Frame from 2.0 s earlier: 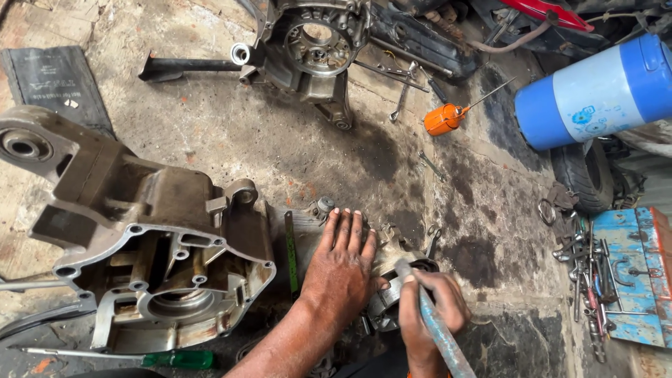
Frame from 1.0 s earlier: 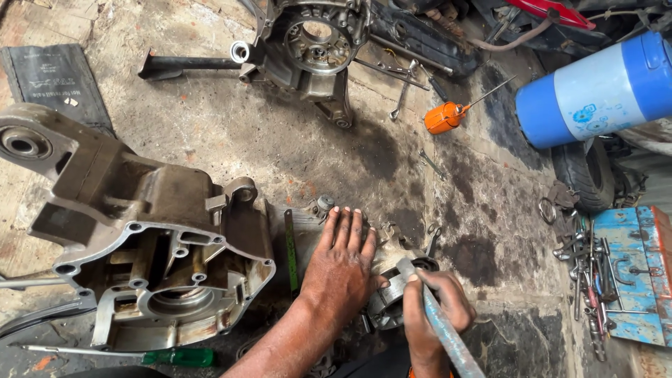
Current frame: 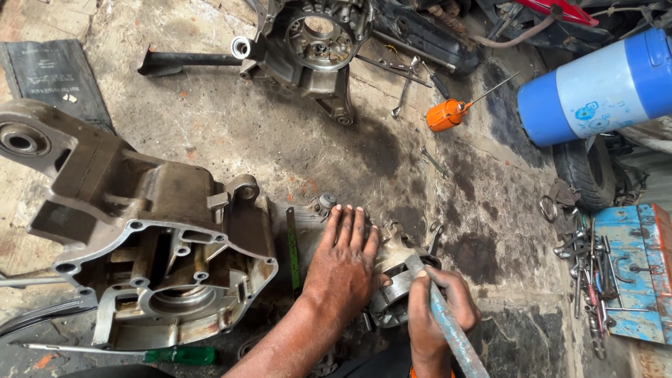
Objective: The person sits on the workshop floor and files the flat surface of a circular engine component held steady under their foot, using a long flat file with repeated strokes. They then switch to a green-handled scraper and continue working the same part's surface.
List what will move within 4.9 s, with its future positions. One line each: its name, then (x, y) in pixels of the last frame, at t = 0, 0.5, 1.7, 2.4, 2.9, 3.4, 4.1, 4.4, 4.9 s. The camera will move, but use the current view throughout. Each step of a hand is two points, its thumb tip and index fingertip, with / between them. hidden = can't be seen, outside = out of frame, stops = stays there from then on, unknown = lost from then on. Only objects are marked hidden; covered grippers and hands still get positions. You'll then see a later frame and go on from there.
long flat metal file with worn blue paint: (452, 330) (448, 331) (457, 329) (458, 328) (448, 328) (453, 326) (455, 321) (451, 323) (439, 323)
right hand: (428, 273)/(428, 273) (419, 275)/(419, 275) (425, 271)/(425, 271) (423, 273)/(422, 271) (424, 266)/(424, 270) (430, 267)/(430, 267) (426, 266)/(429, 263) (417, 266)/(416, 266) (413, 264)/(415, 263)

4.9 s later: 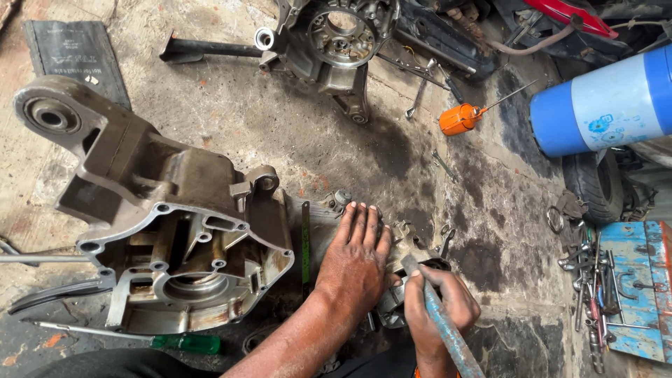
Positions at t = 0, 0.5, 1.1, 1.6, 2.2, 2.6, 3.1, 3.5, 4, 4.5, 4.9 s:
long flat metal file with worn blue paint: (446, 331) (453, 329) (444, 334) (450, 333) (450, 333) (452, 332) (450, 332) (454, 333) (436, 335) stops
left hand: (400, 278)/(386, 224) (401, 278)/(387, 224) (395, 282)/(389, 225) (375, 292)/(388, 228) (377, 294)/(388, 225) (378, 296)/(388, 226) (379, 296)/(388, 226) (380, 295)/(390, 225) (374, 288)/(391, 225) (370, 293)/(389, 227) (374, 287)/(392, 224)
right hand: (422, 270)/(424, 269) (434, 271)/(435, 270) (428, 276)/(430, 280) (436, 281)/(438, 279) (430, 274)/(434, 276) (432, 274)/(437, 276) (428, 274)/(430, 276) (432, 275)/(433, 278) (410, 276)/(413, 279) stops

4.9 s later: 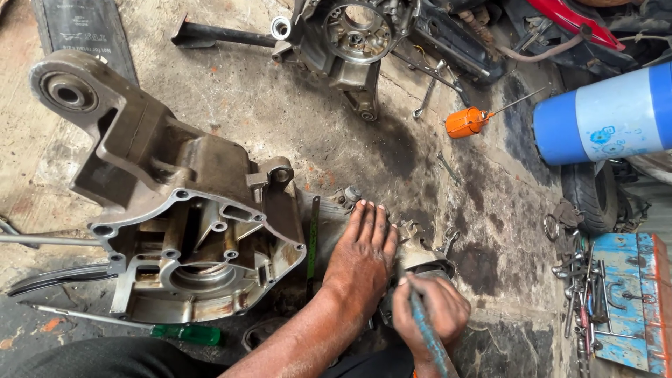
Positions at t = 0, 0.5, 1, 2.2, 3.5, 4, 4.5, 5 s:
long flat metal file with worn blue paint: (428, 336) (427, 336) (442, 334) (447, 330) (443, 331) (449, 332) stops
right hand: (411, 277)/(410, 280) (407, 280)/(411, 281) (428, 278)/(430, 283) (429, 277)/(432, 279) (431, 274)/(433, 278) (429, 277)/(431, 279) (437, 271)/(440, 272) (437, 273)/(439, 277)

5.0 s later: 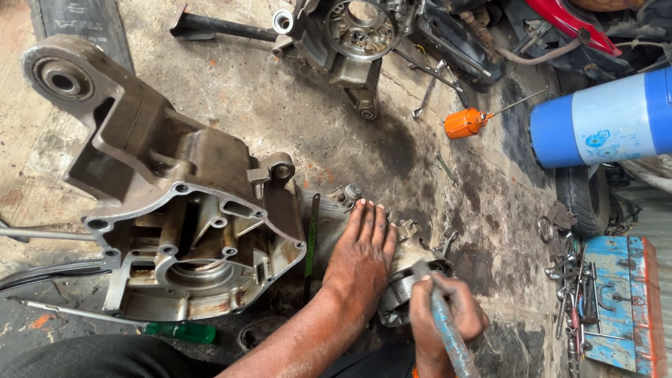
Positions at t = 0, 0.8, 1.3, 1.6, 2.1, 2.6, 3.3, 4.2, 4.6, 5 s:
long flat metal file with worn blue paint: (448, 333) (456, 330) (482, 321) (499, 320) (496, 323) (549, 303) (529, 285) (524, 304) (525, 313) (511, 320)
left hand: (371, 283)/(395, 225) (371, 278)/(395, 222) (377, 276)/(395, 223) (373, 282)/(395, 227) (376, 268)/(394, 221) (368, 281)/(397, 226) (372, 275)/(395, 222) (370, 275)/(396, 222) (366, 281)/(397, 224) (372, 278)/(397, 224)
right hand: (435, 275)/(437, 279) (437, 273)/(439, 275) (442, 278)/(453, 265) (437, 271)/(441, 261) (454, 276)/(461, 267) (449, 259)/(452, 256) (435, 266)/(434, 262) (431, 268)/(432, 262) (435, 269)/(437, 262) (427, 275)/(429, 267)

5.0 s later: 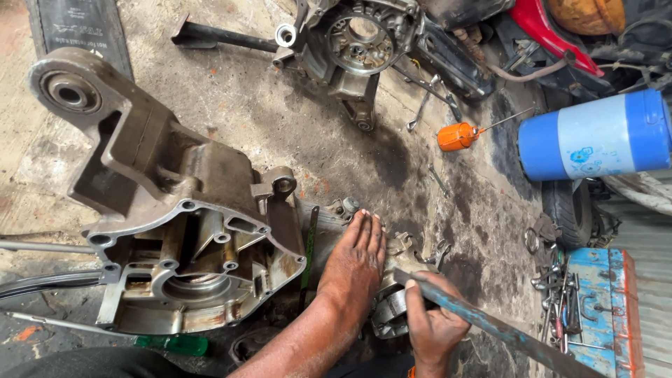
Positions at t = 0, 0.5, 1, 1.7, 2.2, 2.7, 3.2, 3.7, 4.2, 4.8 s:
long flat metal file with worn blue paint: (496, 329) (495, 328) (488, 330) (489, 331) (492, 334) (488, 330) (490, 333) (473, 334) (456, 321) (453, 320)

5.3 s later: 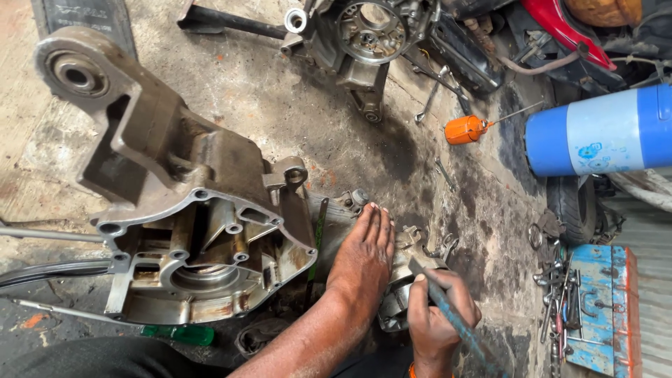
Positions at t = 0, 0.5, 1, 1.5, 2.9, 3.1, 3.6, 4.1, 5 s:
long flat metal file with worn blue paint: (456, 320) (466, 325) (469, 325) (475, 324) (442, 320) (445, 322) (439, 318) (426, 319) (427, 321)
right hand: (427, 276)/(430, 273) (426, 279)/(428, 277) (431, 279)/(432, 277) (424, 278)/(428, 273) (407, 278)/(409, 274) (407, 284)/(407, 284) stops

